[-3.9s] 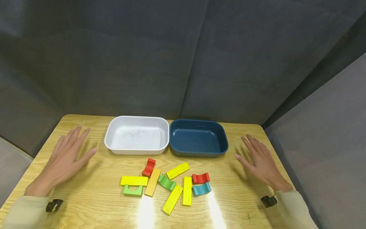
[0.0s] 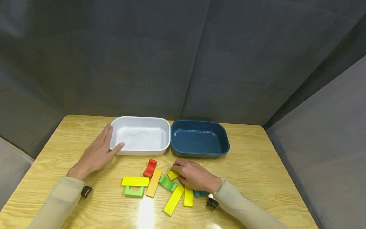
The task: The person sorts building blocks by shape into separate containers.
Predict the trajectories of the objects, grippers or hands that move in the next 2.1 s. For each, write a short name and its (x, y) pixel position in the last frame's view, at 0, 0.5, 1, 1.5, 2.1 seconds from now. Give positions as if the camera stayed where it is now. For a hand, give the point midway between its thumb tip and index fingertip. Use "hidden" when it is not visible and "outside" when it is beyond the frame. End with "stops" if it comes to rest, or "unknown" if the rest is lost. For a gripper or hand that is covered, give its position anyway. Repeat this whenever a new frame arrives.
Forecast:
yellow rectangular block: (177, 172) (177, 172) (176, 171) (174, 170) (170, 163)
right hand: (179, 172) (180, 173) (178, 172) (176, 170) (172, 163)

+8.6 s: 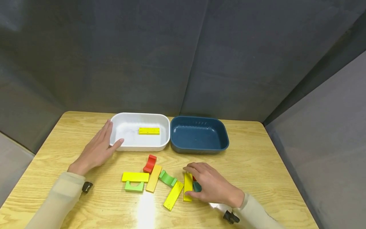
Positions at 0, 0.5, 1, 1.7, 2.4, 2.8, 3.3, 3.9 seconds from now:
yellow rectangular block: (188, 186) (188, 187) (188, 187) (188, 187) (188, 185) (186, 182) (182, 174) (171, 157)
right hand: (190, 179) (189, 183) (189, 185) (189, 185) (189, 182) (187, 179) (183, 171) (172, 156)

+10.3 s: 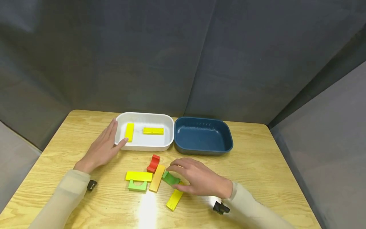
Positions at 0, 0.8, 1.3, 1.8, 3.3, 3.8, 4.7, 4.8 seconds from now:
yellow rectangular block: (176, 198) (176, 198) (174, 197) (174, 198) (173, 200) (171, 196) (164, 164) (163, 160)
right hand: (176, 177) (177, 200) (175, 203) (175, 203) (176, 200) (175, 195) (170, 163) (168, 159)

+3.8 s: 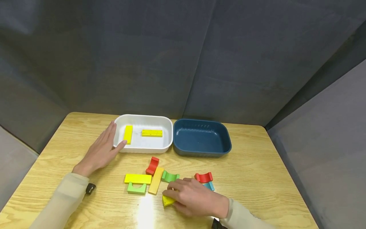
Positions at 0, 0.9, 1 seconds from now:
yellow rectangular block: (171, 198) (164, 166) (163, 162)
right hand: (174, 197) (169, 165) (168, 160)

